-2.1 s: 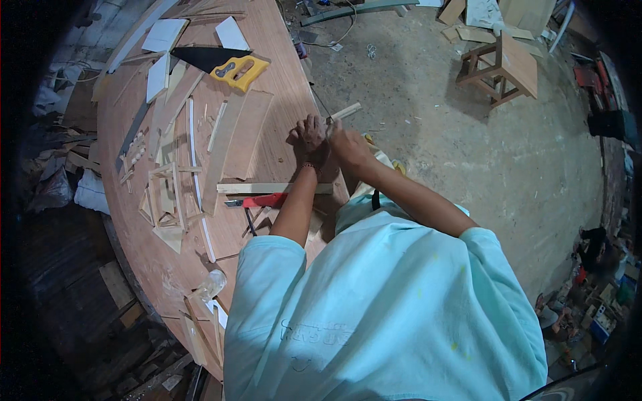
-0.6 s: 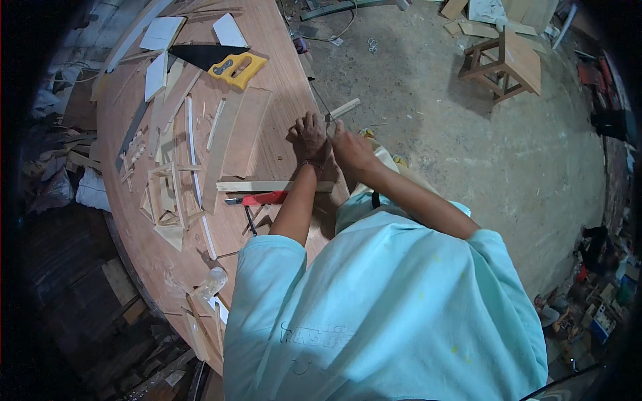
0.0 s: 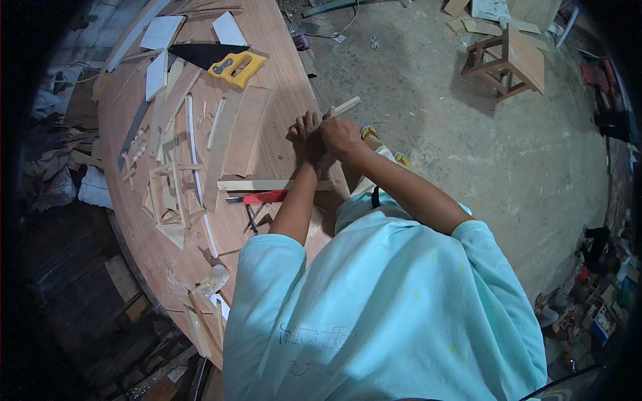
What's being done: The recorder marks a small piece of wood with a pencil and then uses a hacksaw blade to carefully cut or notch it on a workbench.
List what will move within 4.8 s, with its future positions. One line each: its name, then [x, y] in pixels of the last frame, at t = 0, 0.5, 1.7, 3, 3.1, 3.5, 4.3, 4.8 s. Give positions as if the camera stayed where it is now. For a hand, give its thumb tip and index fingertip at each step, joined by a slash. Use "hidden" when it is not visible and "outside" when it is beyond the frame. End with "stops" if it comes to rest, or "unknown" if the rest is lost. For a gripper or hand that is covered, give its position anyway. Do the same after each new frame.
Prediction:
hacksaw blade with black handle: [321, 106] [313, 108] [355, 19] [318, 83] [317, 84] [312, 86] stops
small wooden strip: [342, 108] [332, 112] [333, 113] [336, 94] [336, 93] [333, 93] stops
left hand: [326, 128]/[320, 120] [317, 130]/[311, 122] [321, 128]/[315, 124] [320, 109]/[315, 102] [321, 109]/[315, 102] stops
right hand: [329, 138]/[332, 128] [330, 148]/[334, 143] [348, 73]/[341, 68] [343, 123]/[339, 97] [344, 123]/[339, 97] [344, 129]/[339, 100] [326, 114]/[326, 91] [331, 119]/[329, 96]

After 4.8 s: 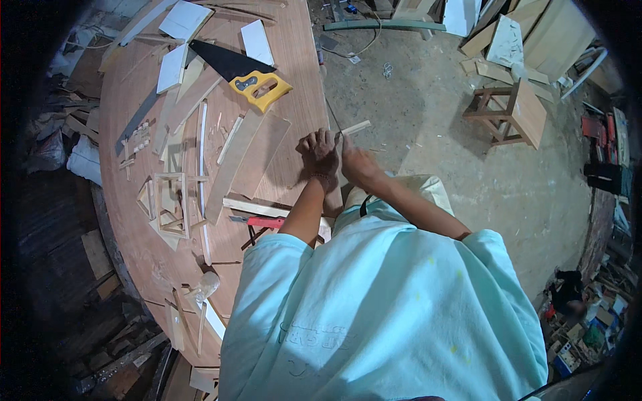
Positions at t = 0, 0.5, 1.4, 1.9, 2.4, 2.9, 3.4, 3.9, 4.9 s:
hacksaw blade with black handle: [335, 118] [337, 131] [335, 125] [337, 120] [336, 117] [334, 124] [336, 129] [337, 126] [337, 120]
right hand: [348, 160]/[350, 136] [355, 169]/[355, 146] [350, 159]/[350, 139] [348, 148]/[347, 127] [346, 149]/[350, 128] [351, 156]/[349, 134] [353, 164]/[354, 153] [353, 155]/[351, 136] [344, 150]/[344, 130]

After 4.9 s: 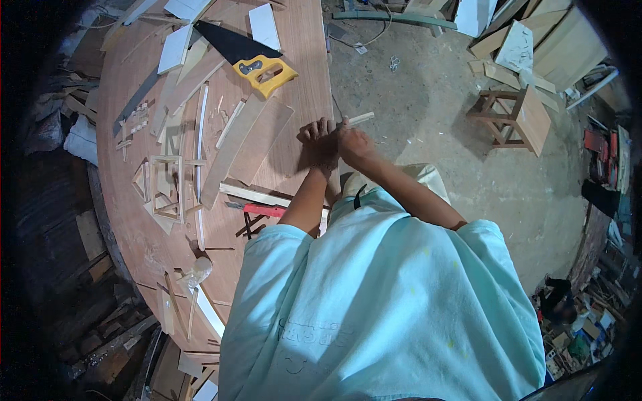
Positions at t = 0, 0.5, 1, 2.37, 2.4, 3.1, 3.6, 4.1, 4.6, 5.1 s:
hacksaw blade with black handle: [339, 111] [336, 116] [335, 114] [338, 110] [336, 113] [342, 118] [361, 88] [395, 43] [394, 52] [345, 93]
small wooden strip: [356, 119] [352, 120] [348, 114] [351, 112] [348, 114] [347, 112] [358, 94] [377, 77] [368, 87] [360, 110]
left hand: [336, 133]/[330, 130] [334, 133]/[328, 127] [332, 128]/[325, 123] [336, 126]/[326, 122] [332, 125]/[322, 123] [330, 122]/[322, 116] [352, 109]/[345, 111] [371, 97]/[364, 93] [357, 107]/[349, 101] [325, 126]/[318, 124]
right hand: [345, 142]/[346, 121] [350, 154]/[351, 131] [349, 146]/[350, 123] [344, 140]/[344, 119] [344, 147]/[345, 127] [361, 144]/[361, 131] [382, 133]/[383, 135] [389, 88]/[388, 97] [382, 90]/[378, 102] [365, 128]/[362, 128]

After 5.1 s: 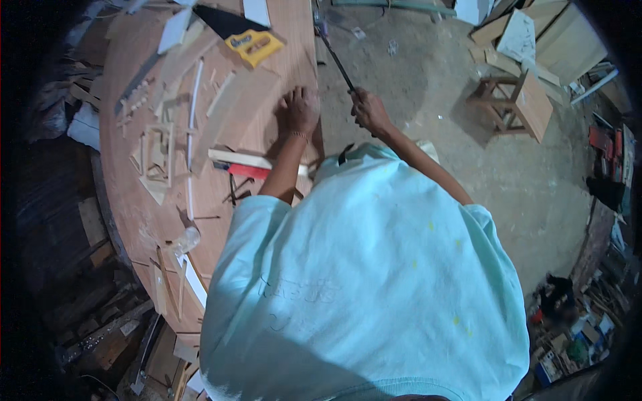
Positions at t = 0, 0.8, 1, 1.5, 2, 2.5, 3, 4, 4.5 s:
hacksaw blade with black handle: [338, 63] [339, 98] [334, 98] [338, 98] [332, 98] [334, 100] [331, 101] [331, 98] [337, 96]
small wooden strip: [351, 78] [346, 108] [347, 109] [347, 107] [346, 105] [349, 103] [347, 106] [350, 107] [354, 109]
left hand: [320, 97]/[314, 95] [327, 114]/[324, 107] [326, 116]/[321, 110] [329, 109]/[322, 104] [330, 107]/[322, 101] [332, 107]/[324, 101] [333, 110]/[324, 102] stops
right hand: [356, 96]/[354, 97] [352, 137]/[358, 117] [347, 140]/[352, 118] [343, 142]/[353, 121] [338, 141]/[345, 118] [339, 144]/[347, 120] [335, 140]/[345, 123] [333, 139]/[335, 128] [335, 129]/[344, 112]

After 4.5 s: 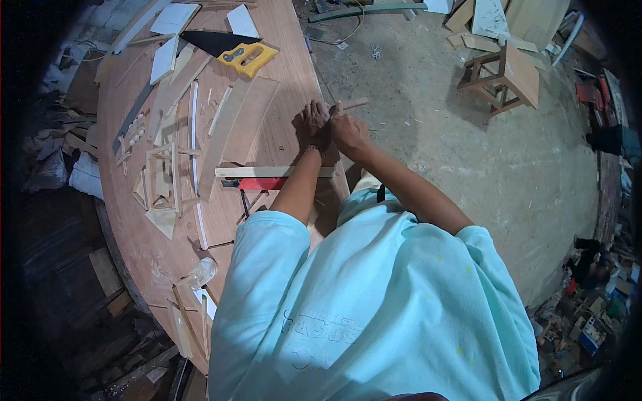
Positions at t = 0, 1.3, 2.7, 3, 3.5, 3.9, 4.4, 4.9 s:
right hand: [335, 127]/[340, 108] [344, 150]/[349, 119] [336, 128]/[338, 121] [335, 133]/[337, 123] [336, 128]/[337, 117] [338, 126]/[340, 112] [337, 138]/[339, 122] [335, 126]/[339, 113]

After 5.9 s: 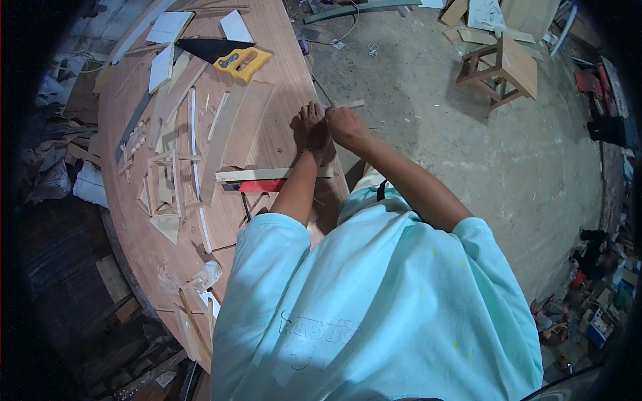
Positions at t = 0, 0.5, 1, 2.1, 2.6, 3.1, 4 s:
hacksaw blade with black handle: [322, 90] [332, 88] [326, 103] [330, 95] [321, 92] [372, 37] [379, 38]
small wooden strip: [347, 105] [354, 108] [342, 108] [355, 113] [347, 114] [356, 81] [372, 82]
left hand: [327, 116]/[321, 107] [335, 118]/[332, 110] [322, 119]/[316, 112] [330, 125]/[328, 116] [328, 125]/[323, 118] [352, 99]/[353, 107] [374, 111]/[368, 103]
right hand: [333, 119]/[336, 118] [336, 114]/[341, 118] [345, 134]/[348, 131] [337, 129]/[339, 121] [345, 130]/[347, 107] [381, 96]/[389, 77] [381, 102]/[382, 104]

